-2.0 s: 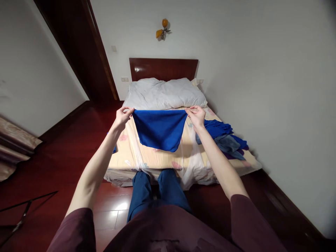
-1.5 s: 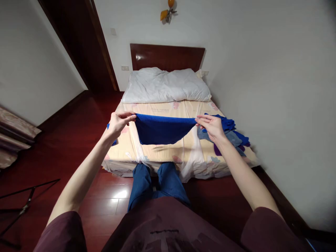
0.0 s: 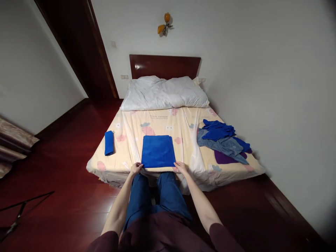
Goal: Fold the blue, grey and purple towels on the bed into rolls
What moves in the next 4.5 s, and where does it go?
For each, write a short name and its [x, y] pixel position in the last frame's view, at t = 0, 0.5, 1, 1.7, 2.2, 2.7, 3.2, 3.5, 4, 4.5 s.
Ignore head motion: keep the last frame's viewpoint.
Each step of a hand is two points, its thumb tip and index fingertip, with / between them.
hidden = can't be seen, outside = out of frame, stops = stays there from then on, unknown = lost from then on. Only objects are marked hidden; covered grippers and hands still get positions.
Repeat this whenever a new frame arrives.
left hand: [144, 165]/[142, 165] [141, 163]/[140, 162] [147, 165]/[148, 165] [175, 168]/[176, 168] [178, 168]/[179, 169] [159, 154]/[157, 149] [151, 139]/[149, 137] [150, 138]/[148, 136] [160, 142]/[158, 138] [153, 147]/[151, 142]
right hand: [171, 163]/[176, 164] [176, 168]/[177, 166] [175, 164]/[174, 162] [172, 141]/[172, 141] [174, 139]/[174, 140] [167, 145]/[169, 141] [168, 158]/[169, 152] stops

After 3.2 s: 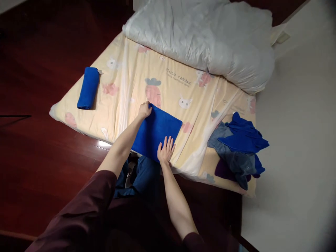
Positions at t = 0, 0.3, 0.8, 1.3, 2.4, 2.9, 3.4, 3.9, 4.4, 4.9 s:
left hand: [151, 108]/[150, 105] [149, 106]/[149, 102] [161, 120]/[161, 112] [147, 124]/[148, 115] [118, 164]/[123, 157] [126, 149]/[136, 144] [126, 144]/[134, 141] [124, 144]/[132, 142] [130, 140]/[131, 139] [129, 139]/[128, 139]
right hand: [161, 145]/[166, 138] [162, 145]/[167, 137] [162, 145]/[167, 137] [162, 145]/[167, 137] [158, 174]/[161, 166] [162, 160]/[160, 153] [162, 161]/[161, 153] [168, 163]/[165, 155] [169, 157]/[168, 155] [170, 156]/[169, 158]

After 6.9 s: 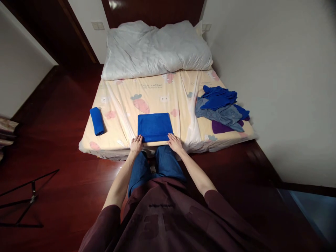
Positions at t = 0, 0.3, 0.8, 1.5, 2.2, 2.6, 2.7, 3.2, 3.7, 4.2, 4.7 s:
blue towel: [155, 127] [155, 127] [156, 130] [155, 129] [155, 130] [155, 130] [155, 131] [155, 130] [155, 133] stops
left hand: [142, 143]/[144, 136] [141, 141]/[144, 136] [139, 145]/[143, 140] [139, 141]/[139, 141] [139, 138]/[139, 142] [138, 139]/[136, 138] [139, 140]/[136, 136] [141, 143]/[145, 135] [139, 146]/[144, 138] [138, 142]/[139, 140] [138, 139]/[136, 140]
right hand: [169, 141]/[167, 135] [170, 139]/[166, 134] [172, 142]/[168, 138] [172, 137]/[173, 138] [172, 136]/[173, 139] [174, 135]/[174, 135] [174, 137]/[175, 133] [170, 140]/[169, 134] [175, 142]/[169, 137] [173, 139]/[172, 138] [172, 134]/[176, 140]

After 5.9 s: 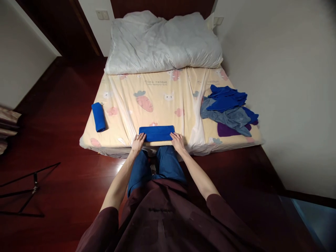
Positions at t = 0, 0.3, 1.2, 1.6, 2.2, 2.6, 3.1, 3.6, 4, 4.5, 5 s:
blue towel: [157, 134] [158, 137] [157, 136] [158, 135] [157, 136] [159, 135] [161, 135] [159, 130] [144, 126] [118, 116] [111, 116]
left hand: [142, 141]/[147, 135] [141, 146]/[145, 139] [140, 135]/[139, 135] [152, 138]/[150, 129] [147, 141]/[143, 132] [145, 136]/[145, 132] [148, 137]/[148, 134] [147, 139]/[149, 131] [140, 139]/[139, 135] [114, 131]/[113, 127] [109, 128]/[109, 125]
right hand: [173, 140]/[169, 135] [176, 143]/[172, 137] [173, 133]/[174, 134] [166, 134]/[165, 127] [169, 138]/[170, 130] [178, 137]/[179, 136] [173, 132]/[175, 135] [163, 125]/[164, 124] [139, 122]/[141, 117] [103, 112]/[102, 105] [95, 110]/[93, 104]

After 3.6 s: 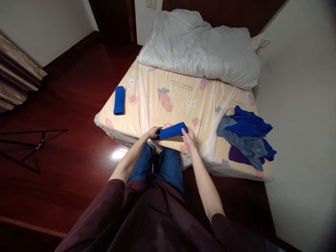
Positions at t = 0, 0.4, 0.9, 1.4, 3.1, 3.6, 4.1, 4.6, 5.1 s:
blue towel: [171, 131] [159, 123] [137, 104] [131, 102] [125, 98] stops
blue towel with white tag: [249, 126] [249, 126] [249, 126] [249, 126] [249, 126] [248, 125] [202, 131] [177, 145] [173, 148]
left hand: [159, 135]/[163, 129] [152, 133]/[153, 129] [131, 117]/[131, 114] [126, 112]/[127, 110] unknown
right hand: [182, 129]/[183, 127] [163, 118]/[165, 114] [131, 97]/[132, 89] [123, 92]/[124, 85] [228, 132]/[234, 129] [229, 124]/[234, 123] [192, 143]/[189, 143] [160, 163]/[154, 164] [165, 163]/[165, 156]

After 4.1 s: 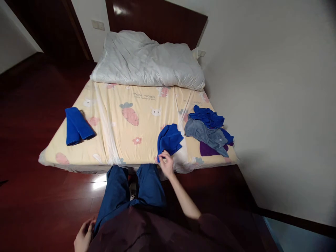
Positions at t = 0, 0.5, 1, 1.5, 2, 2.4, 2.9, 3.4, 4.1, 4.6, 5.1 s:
blue towel with white tag: [170, 140] [147, 164] [144, 169] [142, 171] [141, 174] [137, 181] [95, 214] [82, 220] [58, 238] [47, 241] outside
left hand: [91, 217]/[91, 219] [129, 193]/[129, 183] [122, 196]/[125, 193] [117, 199]/[119, 198] [125, 198]/[127, 190] [112, 202]/[117, 200] [65, 224]/[70, 222] [13, 245]/[5, 248] outside unknown
right hand: [161, 156]/[158, 157] [129, 193]/[123, 196] [137, 188]/[137, 180] [142, 180]/[140, 177] [125, 199]/[118, 196] [125, 194]/[119, 191] [111, 202]/[106, 203] [121, 202]/[118, 203] [141, 183]/[139, 183] [134, 208]/[140, 210] [155, 192]/[153, 193]

